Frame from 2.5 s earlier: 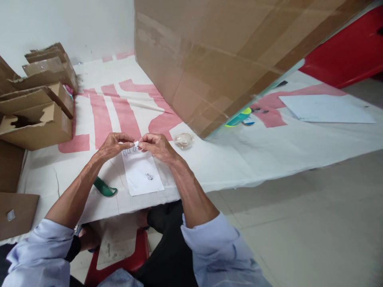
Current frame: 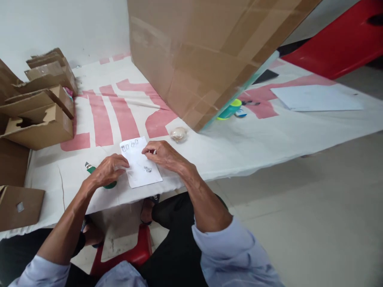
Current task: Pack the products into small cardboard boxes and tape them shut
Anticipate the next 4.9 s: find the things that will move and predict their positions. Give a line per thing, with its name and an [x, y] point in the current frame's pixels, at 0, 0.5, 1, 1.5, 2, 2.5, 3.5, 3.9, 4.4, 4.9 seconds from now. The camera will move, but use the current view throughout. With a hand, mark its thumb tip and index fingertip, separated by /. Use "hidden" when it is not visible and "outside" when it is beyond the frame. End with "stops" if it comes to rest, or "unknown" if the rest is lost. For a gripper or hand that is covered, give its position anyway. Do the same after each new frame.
left hand: [122, 171]/[130, 171] [129, 183]/[132, 176] [127, 177]/[132, 176] [127, 174]/[131, 176] [125, 175]/[129, 178] [124, 175]/[127, 180] [120, 191]/[114, 194] [154, 147]/[146, 149] [181, 129]/[181, 130] unknown
right hand: [149, 154]/[141, 157] [151, 164]/[147, 166] [149, 161]/[145, 166] [148, 160]/[142, 164] [148, 159]/[140, 161] [148, 159]/[140, 161] [146, 158]/[140, 161] [146, 157]/[139, 157] [144, 154]/[139, 154] unknown

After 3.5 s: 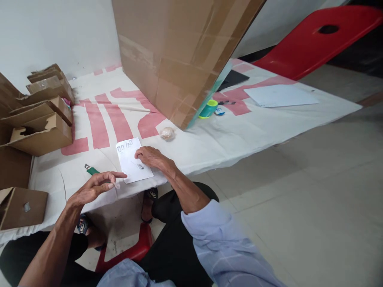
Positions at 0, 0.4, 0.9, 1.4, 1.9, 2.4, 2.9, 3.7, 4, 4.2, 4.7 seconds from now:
bunch of small metal buckles: [141, 167] [141, 167] [141, 167] [141, 167] [141, 167] [141, 167] [141, 167] [144, 161] [142, 161] [139, 162] [132, 165]
left hand: [118, 184]/[114, 187] [144, 144]/[138, 147] [170, 129]/[170, 130] unknown

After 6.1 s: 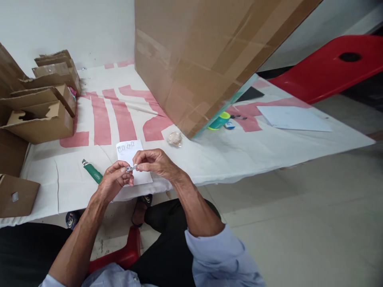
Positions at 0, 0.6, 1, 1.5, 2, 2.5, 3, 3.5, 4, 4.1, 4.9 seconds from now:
bunch of small metal buckles: [130, 169] [130, 168] [130, 165] [131, 165] [131, 176] [131, 176] [127, 171] [124, 167] [123, 163] [123, 163] [120, 168]
small metal buckle: hidden hidden hidden hidden [142, 143] [136, 143] stops
left hand: [128, 168]/[128, 168] [131, 166]/[127, 173] [129, 165]/[128, 175] [130, 165]/[132, 174] [141, 175]/[140, 178] [138, 175]/[140, 179] [132, 172]/[131, 169] [124, 170]/[124, 167] [123, 165]/[120, 165] [122, 164]/[120, 165] [120, 167]/[117, 168]
right hand: [136, 169]/[137, 167] [133, 167]/[133, 166] [132, 166]/[133, 169] [131, 164]/[132, 166] [145, 142]/[144, 145] [139, 144]/[137, 146] [138, 143]/[134, 144] [140, 141]/[136, 141] [122, 160]/[125, 164] [122, 161]/[125, 164] [119, 165]/[120, 167]

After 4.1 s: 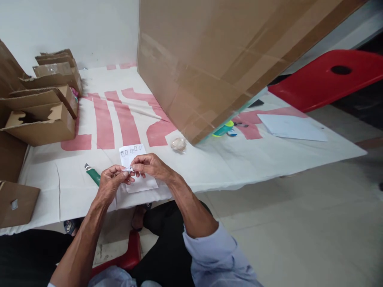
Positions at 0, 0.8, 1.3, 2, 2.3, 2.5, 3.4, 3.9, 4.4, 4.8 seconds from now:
bunch of small metal buckles: [130, 170] [126, 175] [119, 170] [118, 169] [119, 166] [119, 165] [115, 161] [114, 169] [118, 169] [117, 178]
left hand: [130, 172]/[125, 172] [127, 174]/[123, 175] [122, 171]/[119, 173] [116, 163]/[117, 170] [117, 160]/[116, 167] [118, 160]/[116, 166] [115, 155]/[113, 164] [108, 160]/[115, 161] [119, 171]/[118, 170] [119, 176]/[118, 178]
right hand: [130, 169]/[131, 171] [126, 173]/[126, 174] [121, 169]/[123, 173] [121, 168]/[122, 174] [123, 167]/[119, 172] [123, 167]/[119, 172] [120, 168]/[115, 170] [119, 168]/[118, 172] [119, 165]/[123, 168] [124, 162]/[127, 164]

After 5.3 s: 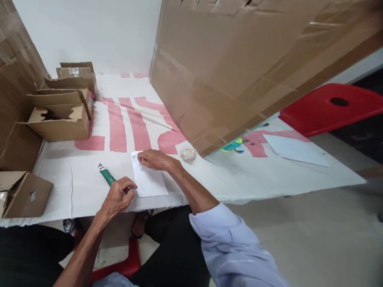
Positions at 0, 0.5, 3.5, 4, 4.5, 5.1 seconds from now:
bunch of small metal buckles: [127, 189] [134, 201] [119, 228] [118, 246] [116, 272] [134, 241]
small metal buckle: [140, 162] hidden [130, 173] stops
left hand: [131, 191]/[137, 191] [135, 202]/[141, 199] [123, 236]/[121, 228] [129, 253]/[124, 246] [125, 286]/[120, 259] [137, 251]/[131, 232]
right hand: [140, 160]/[139, 165] [135, 167]/[137, 173] unknown

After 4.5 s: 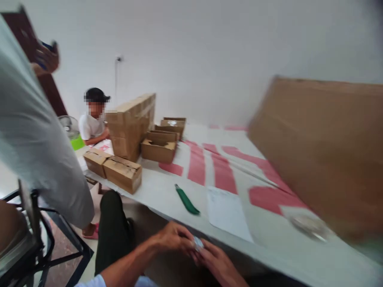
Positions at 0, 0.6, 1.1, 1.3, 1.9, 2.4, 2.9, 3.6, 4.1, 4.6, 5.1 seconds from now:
small closed cardboard box: [123, 174] [123, 174] [123, 174] [123, 174] [123, 174] [123, 174] [123, 174] [141, 171] [168, 185] [175, 192] [175, 193]
bunch of small metal buckles: [198, 243] [225, 226] [227, 226] [247, 215] [246, 205] [241, 205] [240, 210] [248, 212] stops
left hand: [206, 253]/[196, 249] [227, 232]/[218, 229] [227, 232]/[219, 231] [213, 231]/[208, 232] [207, 242]/[213, 246] [224, 237]/[227, 231] [220, 239]/[225, 233] [158, 189]/[153, 172] [153, 180]/[149, 168] [150, 183]/[151, 178] [156, 187]/[162, 180]
right hand: [200, 247]/[198, 253] [226, 231]/[219, 233] [229, 228]/[225, 235] [246, 215]/[248, 225] [252, 209]/[254, 217] [245, 208]/[239, 209] [248, 216]/[242, 214] [248, 224]/[242, 226] [202, 209]/[200, 204] [208, 199]/[198, 196] [208, 197]/[199, 194]

